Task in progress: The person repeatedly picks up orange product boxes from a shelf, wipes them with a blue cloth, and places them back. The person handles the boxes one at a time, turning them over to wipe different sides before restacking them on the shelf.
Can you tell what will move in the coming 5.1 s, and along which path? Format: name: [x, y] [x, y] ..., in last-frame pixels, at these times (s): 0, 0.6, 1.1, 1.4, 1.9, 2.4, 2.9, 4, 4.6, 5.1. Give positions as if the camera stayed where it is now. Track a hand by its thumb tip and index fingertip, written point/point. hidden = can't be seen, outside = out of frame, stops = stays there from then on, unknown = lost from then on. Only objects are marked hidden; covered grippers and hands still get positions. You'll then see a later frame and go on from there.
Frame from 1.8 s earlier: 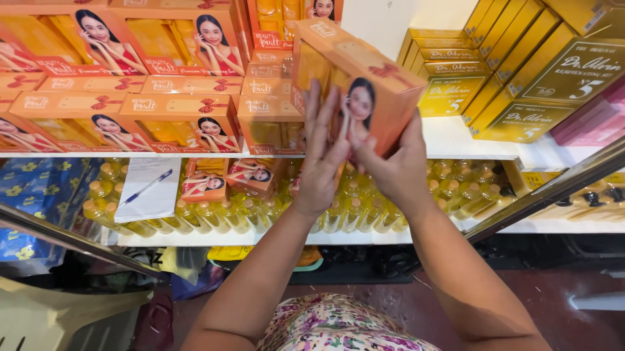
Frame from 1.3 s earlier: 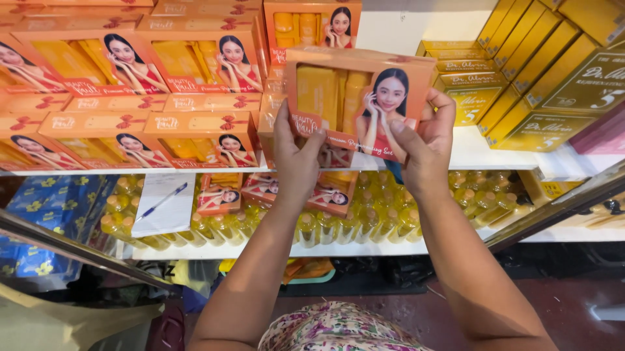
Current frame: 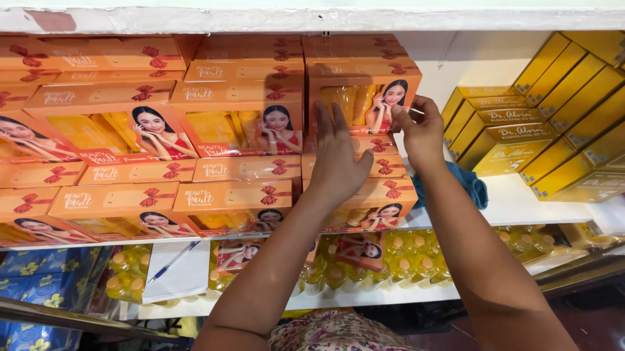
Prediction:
orange Beauty Vault box: [362, 98] [343, 124] stops
orange Beauty Vault box: [295, 243] [295, 243] [295, 243] [295, 243] [295, 243] [295, 243] [295, 243] [300, 246] [337, 268] [378, 266]
left hand: [371, 152]/[330, 104] [368, 152]/[336, 108] [375, 165]/[353, 126] [386, 190]/[374, 163] [361, 229]/[359, 211] [292, 245]/[298, 239] [284, 259]/[284, 240] [294, 255]/[281, 234] [290, 244]/[295, 245] [329, 243]/[347, 247]
right hand: [396, 108]/[404, 99] [398, 130]/[422, 101] [411, 172]/[430, 130] [421, 195]/[438, 154] [393, 231]/[403, 192] [336, 254]/[337, 227] [307, 269]/[307, 247] [321, 244]/[328, 243] [380, 243]/[369, 242] [415, 219]/[411, 221]

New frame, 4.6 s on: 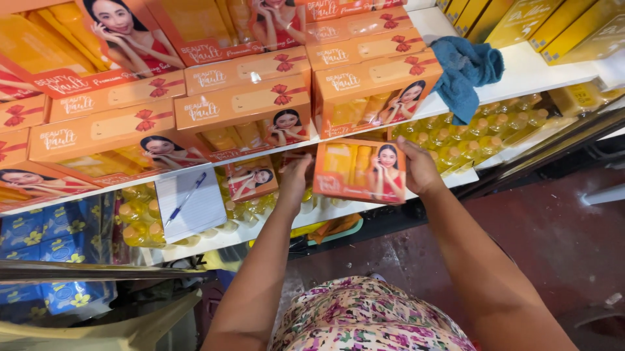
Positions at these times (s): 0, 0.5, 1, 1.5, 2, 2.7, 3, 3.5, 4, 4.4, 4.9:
orange Beauty Vault box: [360, 172] [407, 158] [404, 157] [408, 156] [400, 165] [386, 129] [370, 133] [376, 120] [390, 76] [460, 42] [386, 95]
blue cloth: [466, 72] [466, 72] [473, 55] [496, 73] [408, 130] [381, 163] [415, 100] [462, 78] [375, 174] [506, 124] [384, 140]
left hand: [307, 158]/[310, 159] [352, 145]/[368, 148] [354, 143]/[363, 147] [359, 141]/[370, 148] [355, 140]/[363, 145] [320, 117]/[333, 132] [340, 118]/[335, 116] [326, 109]/[321, 107] [309, 109]/[318, 93] [322, 90]/[345, 77] [339, 118]/[325, 83]
right hand: [401, 138]/[389, 140] [440, 103]/[435, 107] [424, 83]/[434, 51] [500, 66]/[489, 60] [407, 157]/[422, 109] [365, 200]/[363, 172] [401, 127]/[426, 87] [450, 70]/[445, 60] [388, 135]/[369, 113] [438, 100]/[481, 61] [383, 180]/[378, 119]

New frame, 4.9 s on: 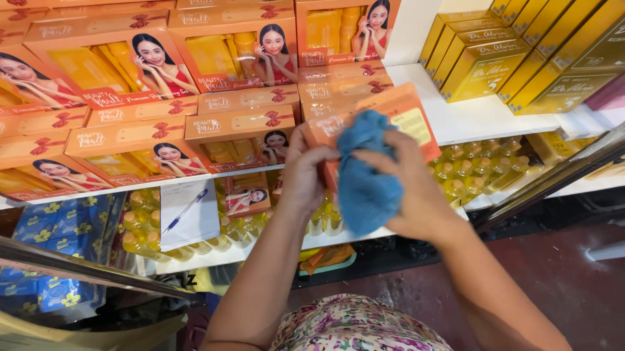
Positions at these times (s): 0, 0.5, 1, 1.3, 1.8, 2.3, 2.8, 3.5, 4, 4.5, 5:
orange Beauty Vault box: [371, 137] [369, 164] [365, 136] [371, 120] [324, 124] [298, 120] [357, 123] [414, 109] [448, 97] [444, 77] [404, 74]
blue cloth: [368, 173] [406, 137] [443, 140] [372, 169] [420, 105] [430, 70] [419, 109] [440, 115] stops
left hand: [332, 153]/[322, 124] [341, 170]/[336, 128] [327, 158]/[315, 115] [329, 153]/[319, 135] [276, 161]/[270, 130] [253, 158]/[243, 133] [311, 151]/[300, 131] [376, 142]/[354, 100] [398, 142]/[405, 88] [398, 110]/[394, 91] [373, 109]/[366, 86]
right hand: [366, 205]/[361, 153] [394, 141]/[415, 97] [435, 127]/[435, 114] [361, 176]/[373, 156] [406, 101]/[413, 88] [420, 56]/[447, 43] [415, 104]/[439, 83] [456, 88]/[440, 79] [529, 73]/[471, 55] [493, 66]/[475, 47] [418, 83]/[406, 69]

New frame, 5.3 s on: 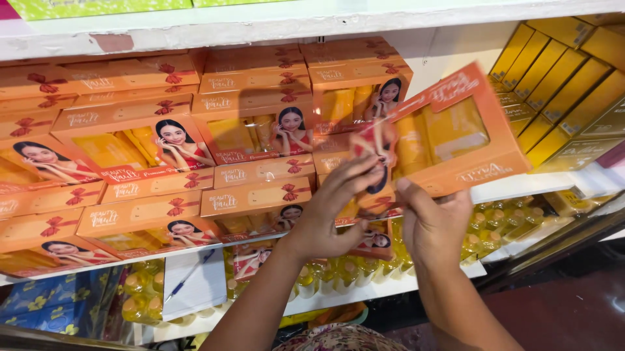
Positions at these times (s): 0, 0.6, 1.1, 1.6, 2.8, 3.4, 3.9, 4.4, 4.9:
orange Beauty Vault box: [435, 141] [388, 140] [318, 101] [284, 99] [266, 58] [275, 64] [275, 64] hidden hidden
left hand: [365, 222]/[382, 172] [391, 210]/[330, 111] [262, 124]/[236, 93] [257, 97]/[207, 64] [261, 80]/[239, 63] [297, 116]/[274, 82] [345, 178]/[332, 136] [396, 217]/[386, 180] [377, 252]/[367, 217]
right hand: [406, 182]/[426, 157] [381, 175]/[394, 134] [354, 151]/[388, 89] [324, 105]/[338, 63] [270, 92]/[279, 64] [306, 118]/[306, 83] [359, 178]/[359, 137] [409, 217]/[416, 176] [419, 241]/[427, 197]

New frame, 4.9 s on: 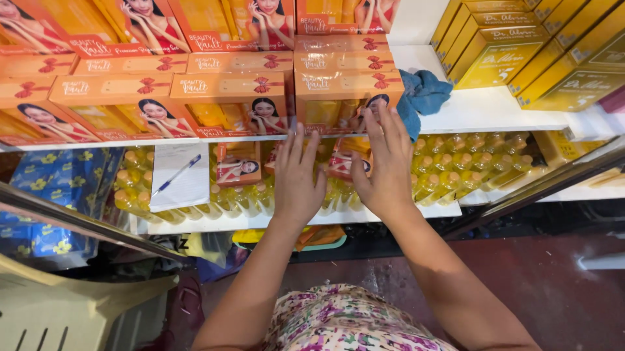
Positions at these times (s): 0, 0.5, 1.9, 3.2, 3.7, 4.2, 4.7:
orange Beauty Vault box: [349, 161] [349, 161] [354, 166] [352, 140] [314, 121] [332, 116] [336, 139]
blue cloth: [422, 98] [422, 98] [422, 98] [422, 98] [393, 93] [296, 125] [267, 124]
left hand: [322, 169]/[314, 131] [322, 184]/[320, 149] [347, 176]/[340, 161] [302, 127]/[305, 119] [256, 108]/[266, 103] [266, 109]/[279, 98] [300, 144]/[292, 119]
right hand: [359, 158]/[369, 110] [342, 180]/[354, 148] [368, 164]/[375, 164] [425, 85]/[419, 80] [395, 104]/[403, 90] [308, 168]/[307, 119] [285, 139]/[277, 93]

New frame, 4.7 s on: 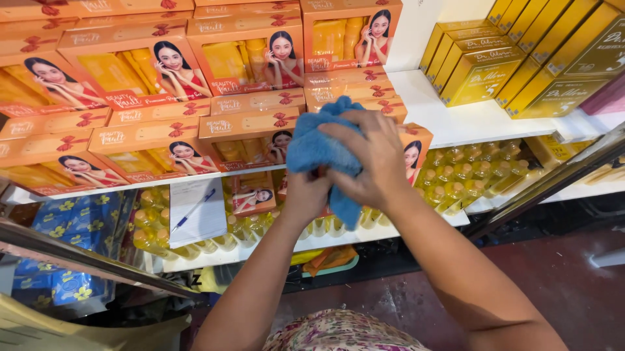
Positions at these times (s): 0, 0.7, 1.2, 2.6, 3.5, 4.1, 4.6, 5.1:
orange Beauty Vault box: [371, 161] [339, 107] [335, 130] [292, 140] [322, 130] [407, 129] [435, 103] [383, 97]
blue cloth: [327, 151] [341, 187] [394, 139] [351, 117] [379, 69] [379, 69] [379, 69] hidden
left hand: [339, 169]/[328, 147] [277, 137]/[282, 123] [264, 111]/[309, 100] [252, 146]/[270, 127] [295, 198]/[273, 115] [368, 168]/[360, 118] [398, 167]/[371, 124] [341, 143]/[357, 122]
right hand: [335, 164]/[331, 124] [356, 161]/[354, 143] [378, 152]/[405, 129] [350, 116]/[360, 92] [391, 88]/[366, 82] [488, 75]/[450, 62] [506, 114]/[473, 69] [437, 103]/[422, 83]

